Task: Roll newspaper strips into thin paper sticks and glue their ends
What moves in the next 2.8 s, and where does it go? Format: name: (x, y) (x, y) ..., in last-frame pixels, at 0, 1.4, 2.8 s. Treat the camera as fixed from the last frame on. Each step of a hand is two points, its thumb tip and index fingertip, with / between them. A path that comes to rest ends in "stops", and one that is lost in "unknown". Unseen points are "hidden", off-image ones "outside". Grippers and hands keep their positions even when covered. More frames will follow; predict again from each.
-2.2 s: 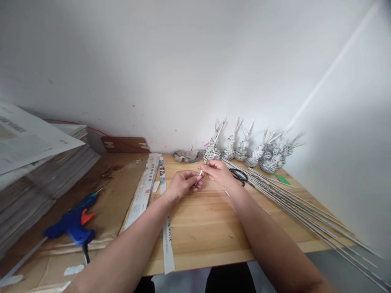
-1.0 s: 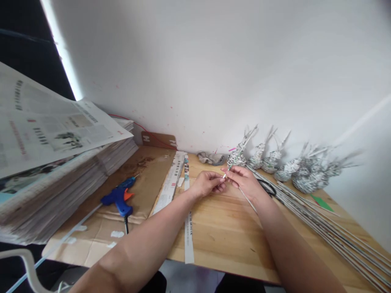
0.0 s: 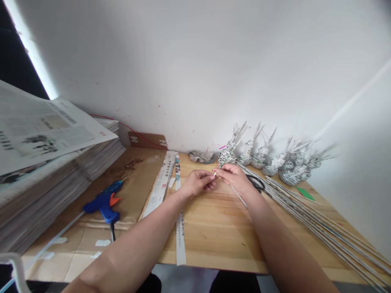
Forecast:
right hand: (216, 170)/(217, 174) (215, 169)/(220, 174) (221, 163)/(224, 171)

